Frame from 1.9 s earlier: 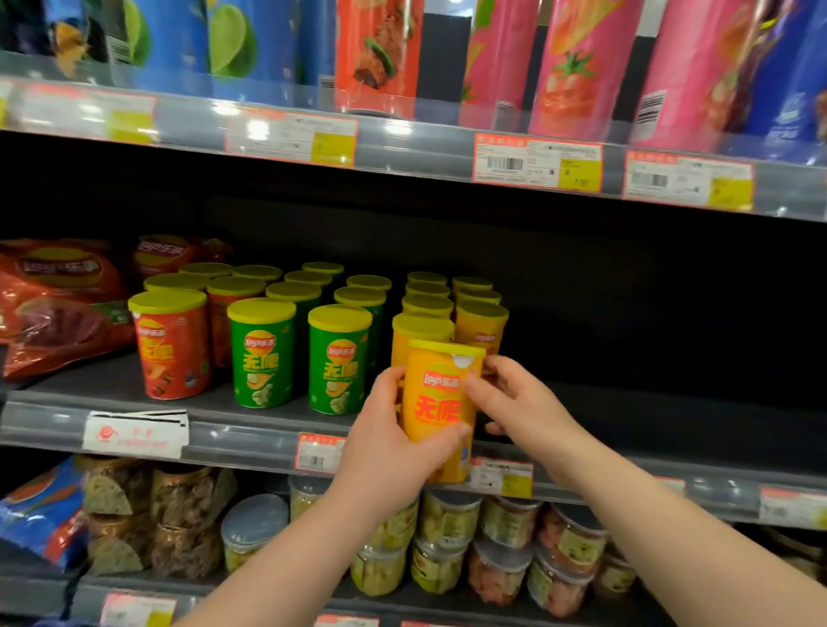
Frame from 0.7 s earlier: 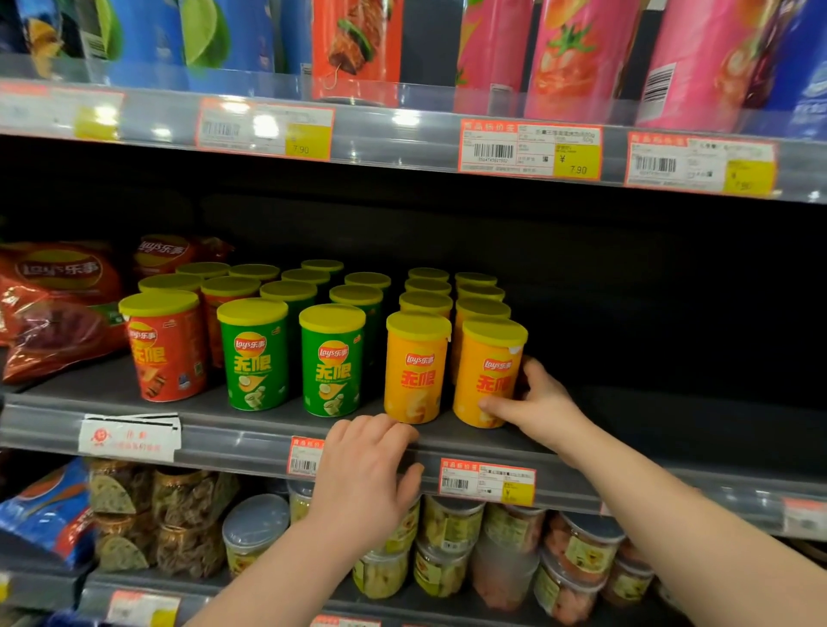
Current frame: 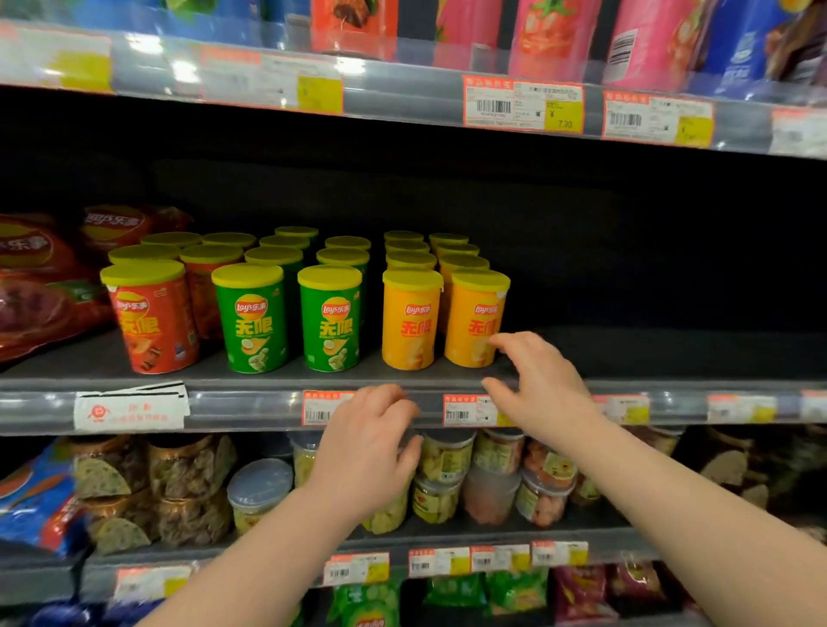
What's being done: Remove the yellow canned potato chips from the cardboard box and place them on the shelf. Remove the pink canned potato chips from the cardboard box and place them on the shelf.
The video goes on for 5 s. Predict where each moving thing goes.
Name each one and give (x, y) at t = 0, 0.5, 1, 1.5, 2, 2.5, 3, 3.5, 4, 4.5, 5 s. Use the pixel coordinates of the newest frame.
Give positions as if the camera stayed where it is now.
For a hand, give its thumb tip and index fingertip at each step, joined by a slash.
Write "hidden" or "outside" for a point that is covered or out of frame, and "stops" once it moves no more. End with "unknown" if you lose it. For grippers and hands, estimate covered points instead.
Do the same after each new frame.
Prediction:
left hand: (417, 440)/(406, 427) (385, 551)/(382, 506) outside outside outside unknown
right hand: (482, 372)/(483, 332) (441, 531)/(440, 489) outside/(357, 623) outside outside unknown

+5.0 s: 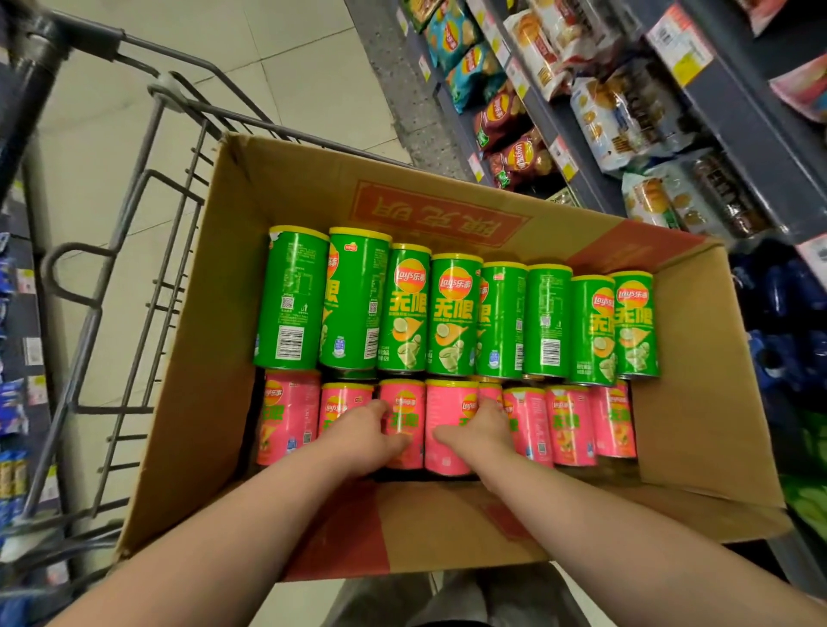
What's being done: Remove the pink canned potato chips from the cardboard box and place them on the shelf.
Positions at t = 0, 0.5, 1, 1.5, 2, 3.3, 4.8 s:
pink chip can: (450, 425) (517, 433) (524, 435) (535, 428) (591, 481) hidden hidden
pink chip can: (402, 423) (438, 421) (439, 416) (461, 427) (488, 456) hidden hidden
left hand: (409, 435)/(389, 404) (443, 433)/(416, 410) (463, 420)/(410, 401) (486, 439)/(453, 408) (526, 495)/(489, 433) unknown
right hand: (432, 429)/(474, 404) (497, 436)/(538, 413) (506, 442)/(541, 415) (513, 433)/(552, 404) (565, 486)/(634, 445) unknown

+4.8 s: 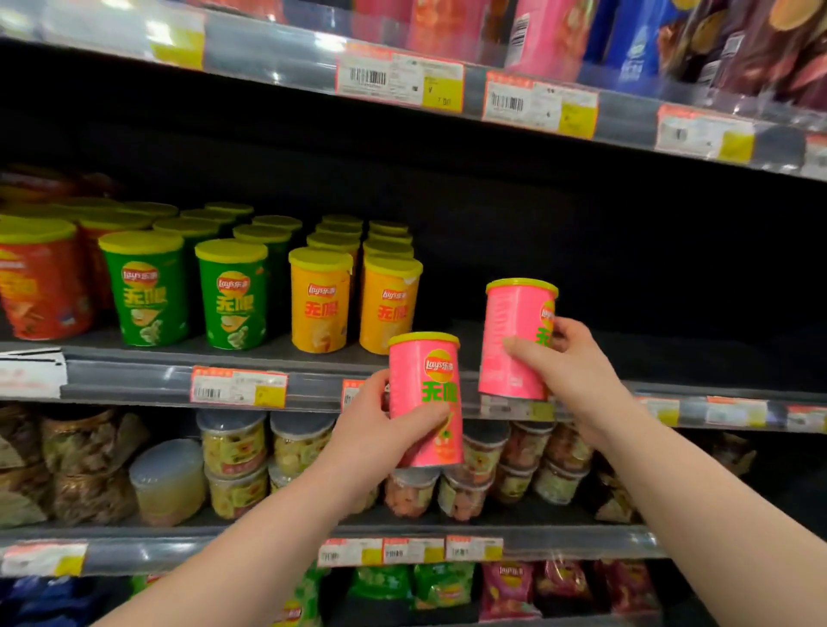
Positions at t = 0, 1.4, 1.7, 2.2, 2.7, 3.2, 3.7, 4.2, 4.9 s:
pink chip can: (517, 339) (443, 275) stops
pink chip can: (425, 398) (414, 362) (450, 343) (497, 301) (490, 285) stops
left hand: (446, 405)/(419, 372) (448, 358)/(388, 335) (485, 349)/(428, 316) (497, 355)/(464, 306) (472, 383)/(457, 346) (472, 386)/(456, 352) (475, 387)/(459, 346) (484, 429)/(479, 387) (415, 620)/(407, 559)
right hand: (500, 340)/(538, 315) (432, 300)/(459, 280) (457, 288)/(453, 295) (492, 306)/(497, 281) (484, 292)/(498, 272) (480, 287)/(492, 271) (488, 310)/(497, 293) (499, 365)/(496, 345) (442, 591)/(444, 550)

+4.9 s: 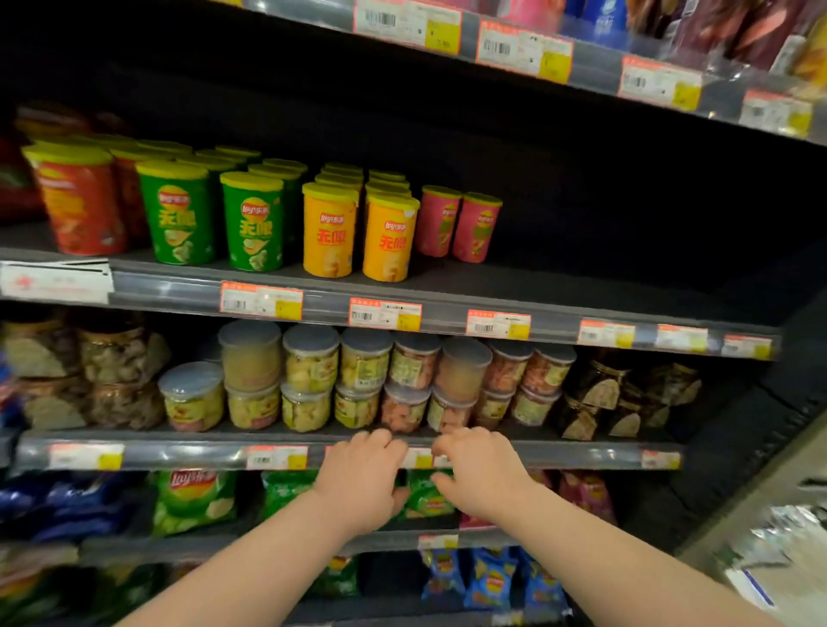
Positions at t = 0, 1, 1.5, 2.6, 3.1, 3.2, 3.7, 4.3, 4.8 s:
left hand: (409, 485)/(402, 446) outside outside unknown
right hand: (431, 466)/(432, 441) outside outside outside outside outside outside unknown

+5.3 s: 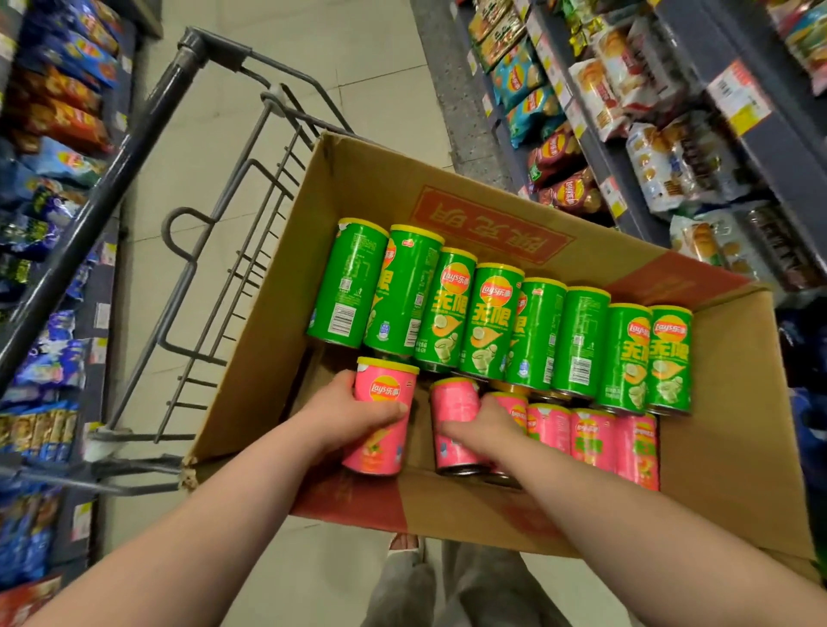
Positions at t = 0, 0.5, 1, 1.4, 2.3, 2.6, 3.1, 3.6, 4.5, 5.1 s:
pink chip can: (380, 416) (409, 419) (468, 559) outside hidden hidden hidden hidden hidden hidden
pink chip can: (456, 424) (509, 428) (619, 558) outside hidden hidden hidden hidden hidden hidden
left hand: (412, 413)/(378, 389) (450, 411)/(416, 375) (547, 536)/(486, 449) outside unknown
right hand: (436, 423)/(474, 406) (487, 427)/(523, 399) (590, 542)/(663, 493) outside unknown

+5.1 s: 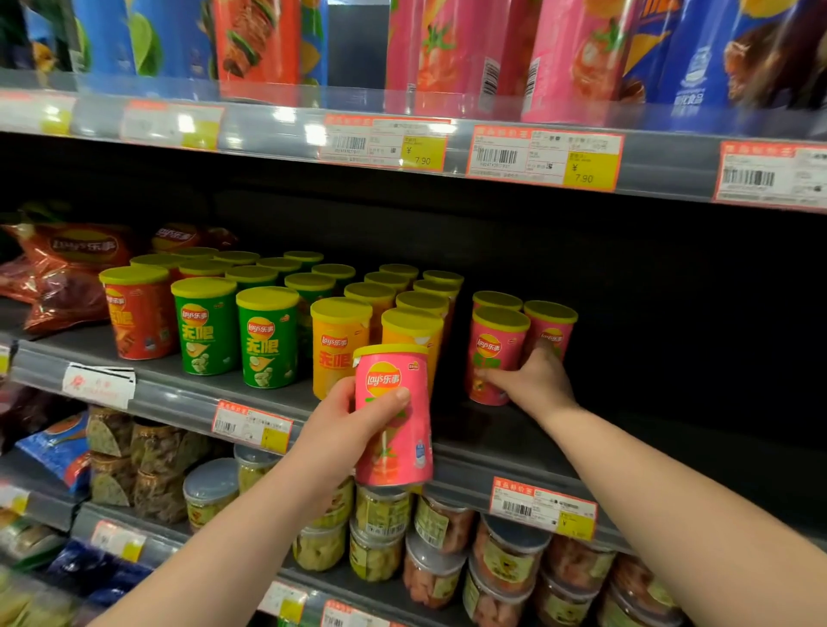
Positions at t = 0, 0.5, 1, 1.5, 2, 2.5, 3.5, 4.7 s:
pink chip can: (393, 414) (388, 414) (451, 399) (543, 379) (544, 353) (542, 352) stops
pink chip can: (495, 356) (488, 342) stops
left hand: (408, 388)/(393, 378) (406, 391)/(389, 377) (486, 382)/(449, 357) (515, 447)/(490, 412) (510, 454)/(481, 433) (504, 451)/(480, 430) (506, 452)/(481, 428) (503, 462)/(491, 424)
right hand: (476, 370)/(513, 345) (475, 352)/(501, 338) (471, 388)/(463, 361) (529, 403)/(555, 362) (532, 376)/(560, 345) (536, 356)/(580, 312) (529, 351)/(547, 299) (539, 435)/(539, 397)

